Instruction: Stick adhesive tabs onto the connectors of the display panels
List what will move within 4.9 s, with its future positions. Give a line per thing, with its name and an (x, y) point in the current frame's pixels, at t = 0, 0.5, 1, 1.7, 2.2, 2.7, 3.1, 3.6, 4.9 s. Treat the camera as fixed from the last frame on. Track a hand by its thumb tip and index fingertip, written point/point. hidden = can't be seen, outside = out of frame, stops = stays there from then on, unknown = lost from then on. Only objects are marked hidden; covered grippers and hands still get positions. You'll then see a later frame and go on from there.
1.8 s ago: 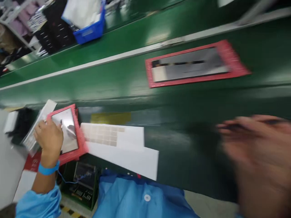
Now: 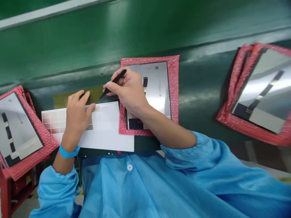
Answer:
black tweezers: (113, 84) (109, 87) (111, 83) (175, 99) (178, 100) (178, 100) (178, 101) (178, 100) (184, 103)
yellow adhesive tab: hidden (98, 101) (98, 100) (145, 116) (145, 118) (145, 117) (144, 118) (145, 117) (142, 120)
left hand: (92, 103)/(92, 96) (94, 106)/(92, 96) (94, 106)/(92, 95) (132, 121)/(139, 110) (133, 124)/(139, 110) (133, 124)/(138, 110) (133, 124)/(139, 110) (132, 124)/(138, 110) (110, 127)/(114, 116)
right hand: (103, 84)/(114, 80) (100, 87)/(111, 85) (102, 82)/(115, 80) (165, 96)/(176, 99) (160, 97)/(177, 103) (162, 97)/(178, 104) (161, 98)/(176, 104) (163, 97)/(175, 104) (169, 99)/(185, 101)

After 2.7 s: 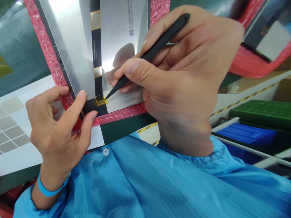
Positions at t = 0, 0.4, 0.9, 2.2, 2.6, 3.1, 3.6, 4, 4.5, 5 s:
black tweezers: (147, 56) (147, 57) (147, 57) (161, 60) outside (6, 76) outside (118, 53) (127, 57) (127, 59)
silver adhesive tab: hidden hidden hidden hidden (20, 117) (20, 117) (11, 123) (95, 101) (98, 104) (98, 105)
left hand: (88, 117)/(86, 93) (89, 117)/(87, 93) (88, 117)/(86, 94) (44, 147)/(38, 126) (37, 135)/(13, 117) (37, 136)/(15, 115) (39, 134)/(13, 114) (40, 134)/(30, 110) (88, 119)/(87, 102) (91, 120)/(87, 103)
right hand: (110, 58)/(148, 66) (109, 59)/(143, 65) (109, 56)/(142, 66) (128, 56)/(161, 53) outside outside/(7, 71) outside (93, 55)/(118, 45) (95, 59)/(128, 58) (96, 64)/(127, 61)

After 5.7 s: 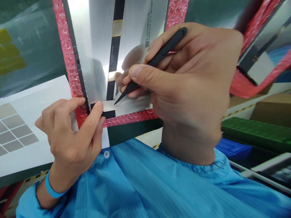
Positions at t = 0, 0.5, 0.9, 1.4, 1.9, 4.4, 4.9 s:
black tweezers: (152, 65) (152, 64) (166, 60) (181, 56) (162, 62) outside hidden
display panel on pink bubble wrap: (116, 40) (116, 40) (116, 40) (116, 40) (129, 12) hidden hidden
silver adhesive tab: (110, 106) (111, 106) (111, 104) (108, 105) (105, 105) hidden hidden
left hand: (98, 120)/(102, 105) (98, 121)/(105, 109) (97, 121)/(106, 110) (120, 130)/(115, 102) (110, 130)/(102, 110) unknown
right hand: (119, 67)/(146, 69) (120, 65)/(146, 69) (131, 63)/(161, 71) (148, 53)/(175, 60) (141, 61)/(165, 58) unknown

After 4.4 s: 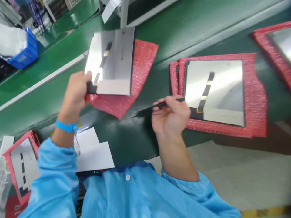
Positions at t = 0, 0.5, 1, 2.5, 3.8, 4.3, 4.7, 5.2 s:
black tweezers: (160, 106) (117, 111) (87, 118) (116, 121) (122, 119) (122, 119) (122, 119) (118, 121)
display panel on pink bubble wrap: (111, 62) (107, 117) stops
yellow adhesive tab: hidden hidden (87, 126) (114, 134) stops
left hand: (95, 73)/(94, 78) (91, 133)/(92, 137) (87, 130)/(86, 123) (111, 143)/(110, 134) (114, 145)/(112, 133) (114, 145)/(113, 132) (114, 145)/(113, 133) (114, 145)/(112, 130)
right hand: (165, 98)/(171, 100) (109, 111)/(115, 110) (81, 118)/(89, 116) (108, 121)/(118, 118) (116, 120)/(122, 120) (115, 121)/(121, 120) (116, 120)/(123, 120) (107, 122)/(119, 113)

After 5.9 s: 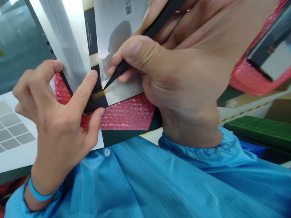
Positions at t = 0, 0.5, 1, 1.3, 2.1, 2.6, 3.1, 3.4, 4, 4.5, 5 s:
black tweezers: (145, 39) (143, 41) (144, 40) (144, 40) (150, 39) (154, 39) (149, 41) (157, 33) hidden outside outside
left hand: (101, 113)/(96, 75) (100, 114)/(100, 74) (102, 114)/(95, 75) (102, 113)/(94, 75) (98, 116)/(104, 90) (105, 120)/(113, 89) (93, 128)/(99, 101) (109, 121)/(117, 90) (30, 139)/(1, 118) (39, 136)/(2, 111) (40, 135)/(4, 111)
right hand: (112, 40)/(160, 38) (113, 32)/(152, 43) (113, 45)/(152, 38) (111, 47)/(152, 38) (120, 43)/(154, 47) unknown

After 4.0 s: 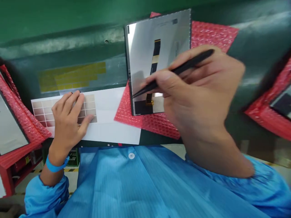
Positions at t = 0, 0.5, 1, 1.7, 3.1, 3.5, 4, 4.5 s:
black tweezers: (175, 73) (106, 77) (104, 78) (199, 67) (197, 63) (198, 63) (199, 63) (218, 58)
silver adhesive tab: (90, 97) (90, 97) (89, 101) (160, 97) (151, 100) (151, 100) (150, 100) (144, 101)
left hand: (92, 115)/(89, 96) (95, 117)/(87, 93) (95, 117)/(86, 93) (137, 109)/(142, 95) (141, 112)/(148, 100) (142, 112)/(149, 100) (141, 112)/(147, 99) (167, 117)/(166, 94)
right hand: (148, 73)/(169, 71) (92, 78)/(108, 74) (91, 79)/(104, 74) (179, 63)/(198, 64) (172, 63)/(192, 69) (173, 62)/(193, 68) (169, 67)/(197, 70) (186, 62)/(218, 62)

